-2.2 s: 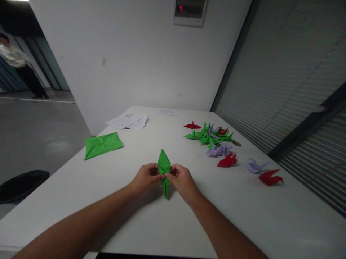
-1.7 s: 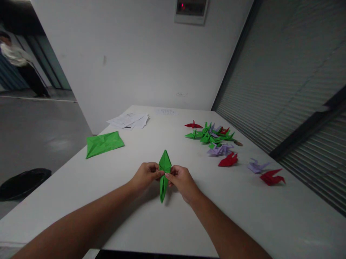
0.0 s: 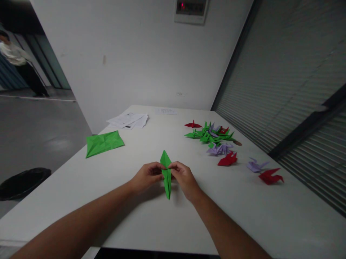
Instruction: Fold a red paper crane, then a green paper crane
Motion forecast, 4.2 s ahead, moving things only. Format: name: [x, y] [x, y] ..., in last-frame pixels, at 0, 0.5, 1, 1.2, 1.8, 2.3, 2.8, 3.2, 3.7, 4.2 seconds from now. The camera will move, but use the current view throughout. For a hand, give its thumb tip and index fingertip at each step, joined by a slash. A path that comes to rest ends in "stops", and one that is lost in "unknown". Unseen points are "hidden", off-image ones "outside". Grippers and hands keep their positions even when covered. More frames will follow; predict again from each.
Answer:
left hand: [166, 177]/[166, 171] [165, 174]/[164, 172] [165, 173]/[159, 164] [165, 174]/[162, 170] [164, 174]/[163, 174] [165, 173]/[163, 175] [165, 174]/[162, 170] [164, 174]/[163, 171] [168, 178]/[165, 163] [167, 174]/[163, 161]
right hand: [169, 171]/[168, 169] [167, 172]/[170, 170] [166, 172]/[167, 170] [166, 172]/[167, 170] [169, 174]/[166, 174] [171, 175]/[166, 176] [169, 169]/[165, 176] [165, 176]/[169, 174] [166, 174]/[172, 168] [165, 173]/[171, 166]

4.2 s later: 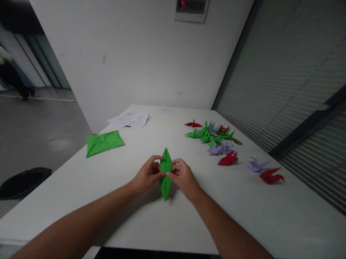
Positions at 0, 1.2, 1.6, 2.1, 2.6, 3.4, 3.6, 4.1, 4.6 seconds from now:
left hand: [167, 174]/[164, 161] [163, 170]/[167, 169] [164, 171]/[165, 170] [164, 172]/[166, 170] [170, 181]/[165, 171] [168, 178]/[163, 167] [168, 178]/[163, 168] [169, 179]/[164, 167] [166, 180]/[164, 177]
right hand: [165, 173]/[172, 165] [169, 170]/[166, 168] [168, 171]/[166, 171] [168, 170]/[166, 173] [169, 170]/[168, 174] [166, 175]/[167, 173] [166, 174]/[169, 173] [169, 169]/[172, 172] [171, 167]/[174, 170]

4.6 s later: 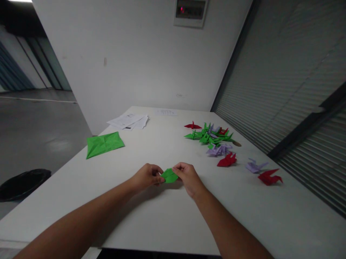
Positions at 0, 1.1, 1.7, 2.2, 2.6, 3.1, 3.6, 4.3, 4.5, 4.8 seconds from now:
green folded paper crane: [170, 176] [165, 167] stops
left hand: [166, 180]/[163, 178] [166, 177]/[164, 174] [166, 181]/[165, 173] [167, 177]/[164, 173] [166, 175]/[162, 173] [165, 174]/[159, 171] [167, 176]/[159, 171] [166, 175]/[157, 168] [166, 174]/[158, 168] [166, 173]/[164, 167]
right hand: [171, 168]/[173, 171] [168, 172]/[172, 169] [166, 173]/[170, 170] [163, 178]/[167, 175] [166, 175]/[168, 173] [166, 174]/[168, 173] [164, 177]/[168, 176] [165, 175]/[172, 174] [165, 176]/[172, 173] [168, 173]/[172, 173]

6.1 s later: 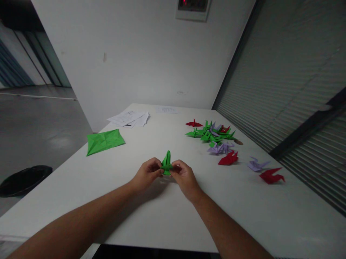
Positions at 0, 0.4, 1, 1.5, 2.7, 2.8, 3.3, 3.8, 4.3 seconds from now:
green folded paper crane: [167, 165] [166, 167] [166, 169] [166, 170] [166, 168] [166, 168] [166, 172] stops
left hand: [166, 171]/[161, 169] [163, 168]/[161, 167] [166, 172]/[157, 167] [166, 170]/[158, 167] [166, 173]/[166, 165] [165, 173]/[166, 166] [166, 172]/[165, 171] [167, 173]/[165, 174] [169, 179]/[163, 175]
right hand: [169, 170]/[171, 169] [173, 171]/[169, 171] [167, 172]/[171, 165] [166, 173]/[170, 167] [168, 172]/[167, 164] [168, 172]/[167, 165] [168, 171]/[169, 173] [166, 174]/[169, 177] [165, 176]/[169, 180]

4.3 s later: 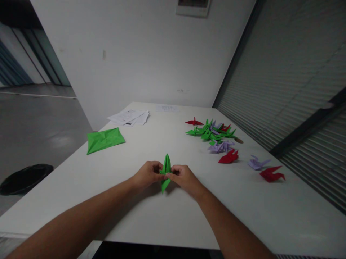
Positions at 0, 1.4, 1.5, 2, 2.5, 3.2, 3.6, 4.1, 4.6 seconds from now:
green folded paper crane: [166, 172] [164, 178] [164, 179] [164, 179] [164, 185] [161, 177] [162, 173] [165, 173] [164, 176]
left hand: [169, 178]/[163, 174] [168, 174]/[168, 172] [169, 176]/[169, 172] [167, 174]/[167, 173] [168, 182]/[169, 180] [167, 177]/[166, 172] [164, 167]/[164, 166] [167, 176]/[163, 169] [165, 168]/[165, 169]
right hand: [165, 174]/[169, 178] [169, 171]/[168, 169] [172, 166]/[169, 163] [176, 167]/[173, 168] [179, 175]/[174, 177] [174, 168]/[175, 168] [176, 166]/[176, 166] [172, 169]/[174, 160] [172, 170]/[172, 162]

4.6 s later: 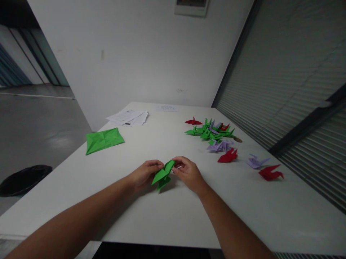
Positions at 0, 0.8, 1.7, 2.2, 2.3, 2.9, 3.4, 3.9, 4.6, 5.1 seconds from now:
left hand: [165, 167]/[165, 169] [166, 175]/[164, 170] [165, 169]/[164, 167] [166, 169]/[165, 167] [166, 169]/[165, 166] [168, 173]/[166, 163] [168, 172]/[166, 164] [167, 171]/[164, 164] [166, 168]/[161, 163] [166, 167]/[158, 163]
right hand: [171, 169]/[172, 161] [172, 172]/[174, 166] [174, 173]/[175, 170] [174, 171]/[173, 169] [174, 170]/[173, 168] [174, 168]/[173, 168] [172, 169]/[170, 172] [168, 169]/[164, 172] [166, 172]/[162, 171] [164, 169]/[165, 175]

